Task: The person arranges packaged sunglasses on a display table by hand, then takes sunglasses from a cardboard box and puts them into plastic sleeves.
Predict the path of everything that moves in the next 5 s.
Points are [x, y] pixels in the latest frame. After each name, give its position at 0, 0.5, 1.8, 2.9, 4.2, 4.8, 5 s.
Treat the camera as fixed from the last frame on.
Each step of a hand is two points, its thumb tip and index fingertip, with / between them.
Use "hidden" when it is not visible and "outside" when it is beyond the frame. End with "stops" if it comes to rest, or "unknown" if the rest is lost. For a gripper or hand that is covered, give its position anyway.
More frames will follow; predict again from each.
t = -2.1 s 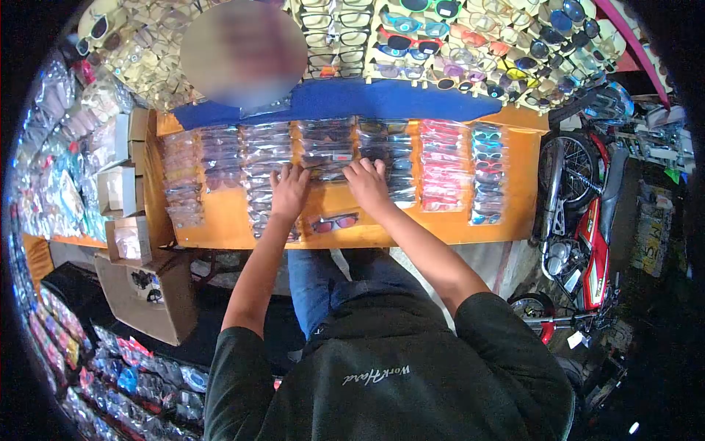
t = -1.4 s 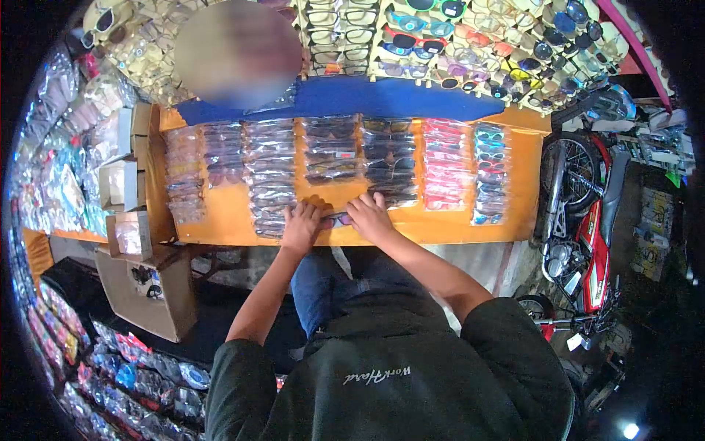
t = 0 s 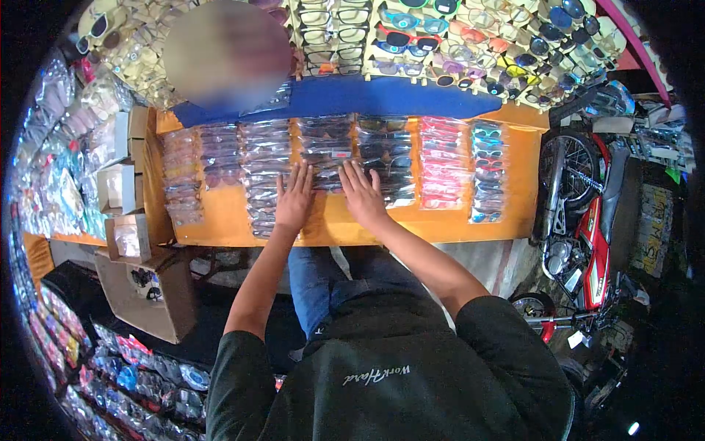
left hand: [313, 193]/[310, 165] [313, 192]/[310, 166] [352, 231]/[342, 208] [373, 201]/[360, 189] [338, 205]/[316, 190] [343, 204]/[330, 191] [332, 216]/[319, 203]
right hand: [350, 190]/[343, 169] [352, 191]/[342, 170] [409, 195]/[425, 176] [407, 190]/[413, 183] [401, 198]/[416, 180] stops

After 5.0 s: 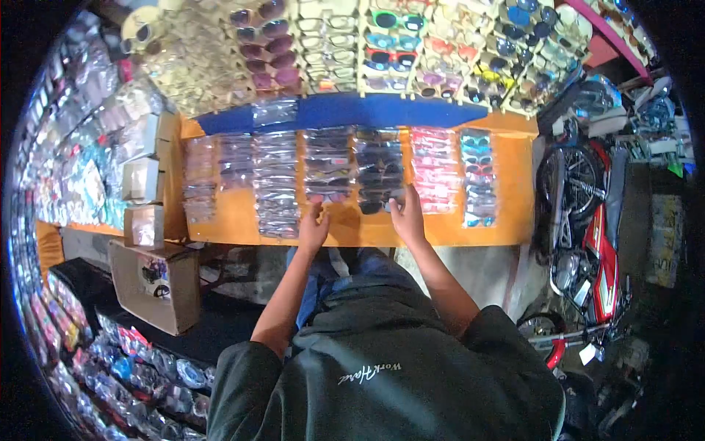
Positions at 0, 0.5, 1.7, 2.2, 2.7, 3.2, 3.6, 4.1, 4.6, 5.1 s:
clear plastic sleeve: hidden hidden hidden [119, 149] [127, 144] [111, 161] [96, 223] [115, 326] [115, 334] [113, 328]
left hand: [329, 213]/[319, 203] [253, 285]/[247, 277] [159, 342]/[155, 338] [121, 309]/[119, 306] [118, 306]/[117, 305] [118, 323]/[116, 321] [114, 332]/[110, 329] [129, 335]/[105, 327] [127, 342]/[112, 341] [126, 336]/[110, 336]
right hand: [391, 200]/[406, 182] [326, 223]/[329, 203] [162, 219]/[160, 211] [131, 147]/[129, 142] [137, 138]/[139, 137] [117, 151]/[117, 146] [100, 223]/[101, 221] [108, 313]/[107, 311] stops

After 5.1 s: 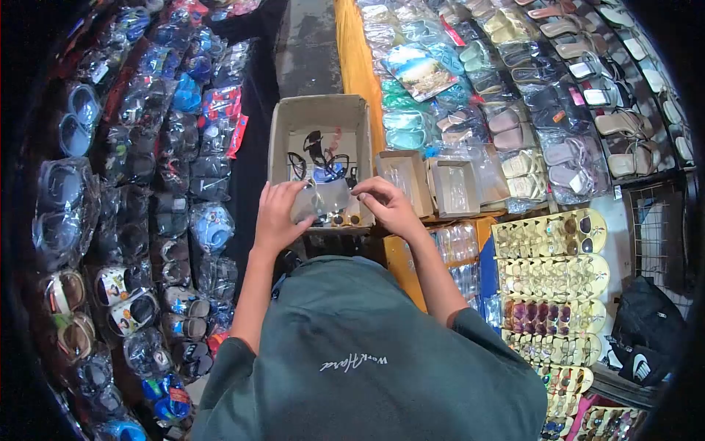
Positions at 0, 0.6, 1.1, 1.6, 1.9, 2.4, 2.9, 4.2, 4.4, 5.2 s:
clear plastic sleeve: [325, 200] [359, 196] [374, 190] [373, 187] [341, 173] [280, 169] [261, 184] [256, 189] stops
light brown-framed sunglasses: hidden hidden hidden hidden hidden [328, 202] [328, 212] [313, 197] [314, 201] [311, 193]
left hand: [310, 218]/[306, 184] [338, 213]/[337, 178] [355, 207]/[359, 172] [356, 203]/[358, 170] [326, 189]/[324, 159] [268, 187]/[263, 158] [250, 199]/[245, 175] [249, 203]/[244, 179] stops
right hand: [361, 196]/[355, 193] [392, 190]/[385, 187] [403, 188]/[395, 183] [396, 192]/[390, 181] [377, 167]/[372, 165] [341, 201]/[345, 205] [342, 212]/[341, 210] [324, 190]/[319, 183] [324, 194]/[321, 190] [322, 195]/[319, 187]

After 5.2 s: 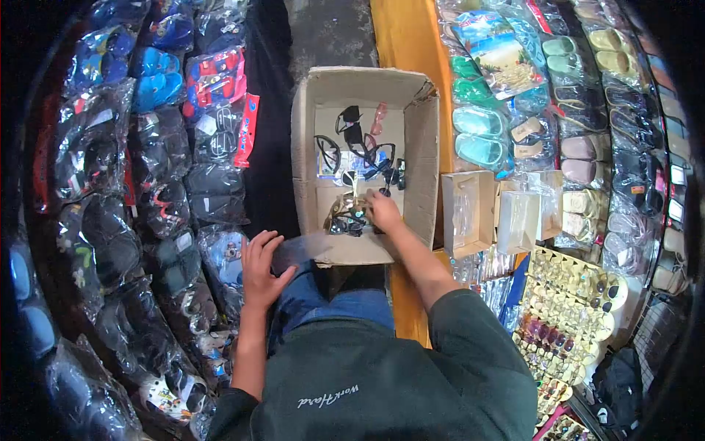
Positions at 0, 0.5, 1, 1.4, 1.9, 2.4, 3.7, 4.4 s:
clear plastic sleeve: [301, 249] [323, 246] [400, 269] [446, 300] [457, 316] [452, 328] [442, 343] [451, 317]
light brown-framed sunglasses: [354, 204] [395, 221] [475, 259] [486, 287] [478, 309] [463, 332] [441, 345] [451, 317]
left hand: [292, 268]/[280, 239] [313, 268]/[297, 236] [376, 290]/[374, 261] [416, 316]/[434, 297] [444, 329]/[437, 305] [436, 333]/[435, 316] [435, 345]/[439, 325] [447, 303]/[447, 292]
right hand: [368, 209]/[364, 197] [420, 218]/[418, 207] [509, 258]/[504, 243] [517, 284]/[512, 273] [511, 305]/[510, 292] [495, 338]/[499, 330] [453, 358]/[453, 351] [461, 330]/[460, 327]

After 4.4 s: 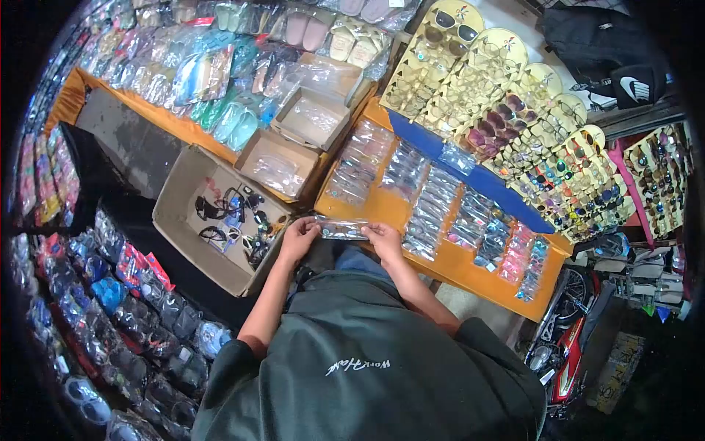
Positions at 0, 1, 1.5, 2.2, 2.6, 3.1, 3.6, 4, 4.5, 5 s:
clear plastic sleeve: [342, 229] [343, 201] [344, 202] [342, 199] [342, 199] [342, 199] [342, 199] [342, 199] hidden hidden
light brown-framed sunglasses: [342, 229] [343, 201] [344, 202] [342, 199] [342, 199] [342, 199] [342, 199] [342, 199] hidden hidden
clear plastic sleeve: hidden hidden hidden [321, 75] [321, 75] [321, 79] [321, 71] [297, 110] [235, 250] [213, 277]
left hand: [319, 227]/[316, 219] [324, 203]/[324, 188] [326, 204]/[323, 190] [317, 218]/[314, 207] [271, 230]/[265, 223] [267, 238]/[260, 232] [259, 230]/[254, 223] [243, 235]/[229, 222] [236, 272]/[207, 246] [219, 298]/[192, 284]
right hand: [362, 228]/[363, 226] [357, 208]/[357, 207] [358, 209]/[358, 208] [367, 192]/[368, 186] [350, 96]/[352, 91] [343, 86]/[342, 82] [349, 72]/[347, 69] [316, 104]/[312, 102] [237, 228]/[236, 227] [223, 259]/[223, 256]

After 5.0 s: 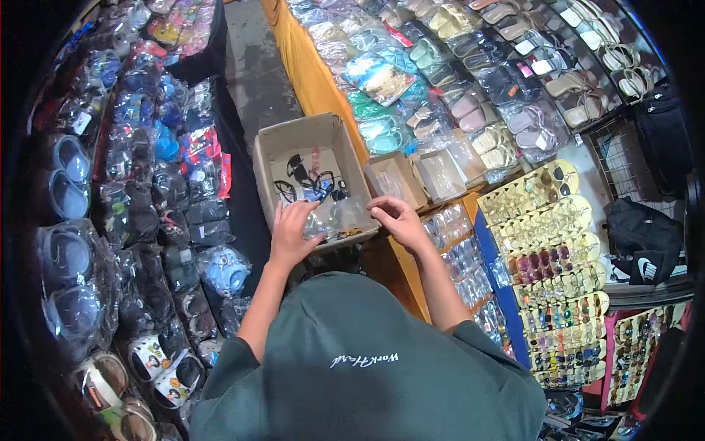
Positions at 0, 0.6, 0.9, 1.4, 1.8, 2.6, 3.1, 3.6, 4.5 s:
clear plastic sleeve: [339, 216] [304, 213] [293, 209] [276, 197] [248, 209] [255, 237] [253, 238] [271, 224] [296, 221]
dark brown-lens sunglasses: hidden hidden hidden hidden [302, 224] [301, 232] [313, 202] [327, 189] [349, 208]
left hand: [321, 235]/[316, 205] [289, 231]/[286, 198] [276, 226]/[267, 196] [262, 216]/[253, 187] [247, 227]/[233, 205] [255, 258]/[240, 240] [253, 257]/[236, 237] [264, 244]/[249, 220] [281, 245]/[268, 216]
right hand: [373, 210]/[370, 209] [330, 211]/[326, 203] [320, 210]/[317, 200] [309, 186]/[306, 182] [300, 215]/[306, 215] [301, 223]/[306, 222] [317, 199]/[319, 197] [350, 188]/[352, 179] [376, 206]/[378, 192]

